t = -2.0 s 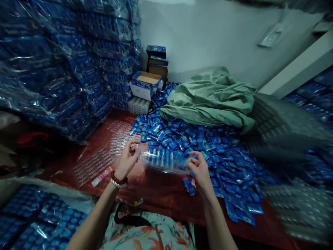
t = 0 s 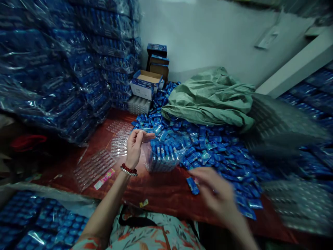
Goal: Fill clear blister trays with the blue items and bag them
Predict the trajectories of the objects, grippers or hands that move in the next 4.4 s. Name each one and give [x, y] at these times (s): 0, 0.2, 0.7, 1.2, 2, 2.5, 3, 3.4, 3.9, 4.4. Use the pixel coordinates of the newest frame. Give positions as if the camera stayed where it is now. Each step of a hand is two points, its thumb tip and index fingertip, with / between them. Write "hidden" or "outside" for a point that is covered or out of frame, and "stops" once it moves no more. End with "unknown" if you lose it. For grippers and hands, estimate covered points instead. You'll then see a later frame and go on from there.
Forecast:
clear bag with a filled blister tray: [164, 154] [166, 153] [167, 154] [165, 156] [158, 153] [157, 188] [118, 208] outside [30, 235] [44, 217]
left hand: [143, 132]/[146, 135] [145, 133]/[148, 136] [156, 174]/[165, 173] [146, 179]/[149, 183] unknown
right hand: [187, 182]/[178, 170] [170, 173]/[159, 159] [181, 167]/[177, 153] [181, 158]/[179, 162] [170, 155]/[169, 157] unknown

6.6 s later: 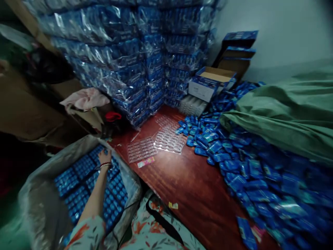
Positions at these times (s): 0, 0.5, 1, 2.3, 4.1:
clear bag with a filled blister tray: [103, 158] [106, 169] stops

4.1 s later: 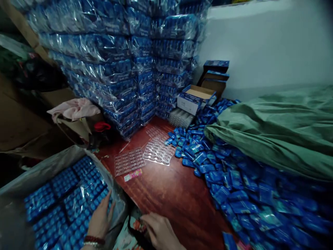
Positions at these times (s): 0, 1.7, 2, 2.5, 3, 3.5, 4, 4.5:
clear blister tray: [159, 153] [159, 153] [167, 158] [179, 167] [161, 188] [198, 213] [210, 216] [210, 216]
small blue packet: [230, 242] [230, 242] [230, 242] [230, 242] [230, 242] [229, 243] [229, 223] [233, 242]
left hand: [113, 199]/[112, 188] [163, 148]/[156, 140] [160, 164]/[164, 149] [169, 172]/[166, 159] [185, 214]/[179, 187] outside/[211, 236] [193, 189]/[191, 181] [223, 204]/[231, 193]
right hand: [147, 222]/[140, 221] [203, 216]/[194, 204] [245, 243]/[240, 234] unknown

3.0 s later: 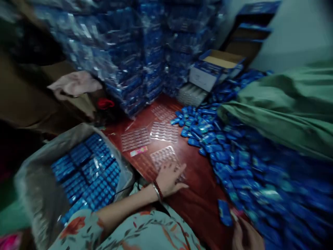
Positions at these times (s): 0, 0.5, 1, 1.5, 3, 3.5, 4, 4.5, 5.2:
clear blister tray: [168, 164] [200, 185] [211, 191] stops
small blue packet: hidden hidden hidden [238, 170] [199, 167] [202, 174] [199, 173] [201, 173] [203, 174]
small blue packet: hidden hidden hidden [253, 198] [215, 191] [210, 186] [207, 185] [211, 179] [212, 181]
small blue packet: [225, 212] [227, 209] [230, 194] [232, 209] stops
left hand: [189, 186]/[185, 164] [191, 212]/[211, 203] [198, 165]/[196, 159] [227, 179]/[237, 170] [194, 168]/[194, 165] [190, 172]/[197, 174] [191, 170]/[194, 173] [190, 172]/[195, 174] [232, 186]/[228, 178]
right hand: [235, 222]/[237, 214] [227, 210]/[231, 205] [233, 191]/[235, 183] [244, 195]/[250, 190] [204, 189]/[206, 189] [205, 192]/[203, 183] [204, 193]/[201, 183] [209, 185]/[204, 180] [228, 210]/[237, 208]

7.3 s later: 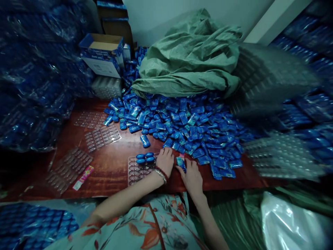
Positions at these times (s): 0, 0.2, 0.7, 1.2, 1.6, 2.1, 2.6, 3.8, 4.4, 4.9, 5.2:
clear blister tray: [145, 170] [145, 170] [145, 170] [145, 170] [145, 170] [145, 170] [145, 170] [145, 170] [145, 170] [149, 165] [149, 162]
small blue packet: [168, 146] [169, 150] [134, 171] [142, 168] [142, 166] [140, 167] [140, 167] [140, 159] stops
small blue packet: [181, 163] [184, 165] [156, 167] [153, 167] [153, 166] [155, 166] [155, 165] [152, 160] stops
small blue packet: [145, 141] [145, 141] [145, 141] [145, 141] [145, 141] [145, 141] [145, 140] [144, 142] [126, 153] [116, 150] [134, 168]
small blue packet: hidden hidden [168, 143] [168, 143] [168, 143] [167, 144] [168, 143] [167, 144] [172, 165] [156, 165] [153, 166]
left hand: [172, 157]/[172, 155] [175, 157]/[177, 156] [130, 173]/[135, 167] [137, 173]/[143, 170] [135, 173]/[144, 163] [147, 140]/[145, 132] [136, 171]/[136, 164] [145, 138]/[139, 134] [129, 157]/[128, 144] [113, 159]/[117, 150] [127, 179]/[133, 167]
right hand: [179, 165]/[186, 159] [181, 165]/[186, 164] [162, 170]/[158, 164] [153, 170]/[149, 168] [153, 169]/[149, 161] [167, 147]/[166, 141] [157, 173]/[159, 162] [165, 146]/[168, 139] [173, 169]/[174, 162] [159, 169]/[152, 167] [154, 170]/[151, 166]

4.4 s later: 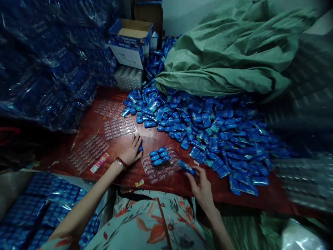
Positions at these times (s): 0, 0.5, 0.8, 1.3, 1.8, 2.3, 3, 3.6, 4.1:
small blue packet: [139, 147] [132, 143] [150, 164] [158, 163] stops
small blue packet: [186, 167] [169, 164] [166, 165] stops
small blue packet: hidden hidden hidden hidden hidden hidden [134, 154] [154, 168] [155, 165]
small blue packet: hidden hidden hidden hidden hidden hidden [184, 165] [166, 170] [165, 168]
left hand: [142, 151]/[142, 138] [127, 151]/[132, 142] [140, 173]/[147, 163] [156, 170]/[161, 166] [149, 170]/[158, 164] [152, 151]/[157, 145] [133, 156]/[133, 152] [153, 176]/[158, 172] [158, 173]/[160, 171]
right hand: [188, 172]/[189, 165] [173, 170]/[165, 165] [167, 169]/[164, 164] [172, 167]/[165, 163] [170, 166]/[164, 162] [187, 154]/[183, 148] [191, 167]/[190, 161] [168, 175]/[161, 170] [168, 174]/[160, 166]

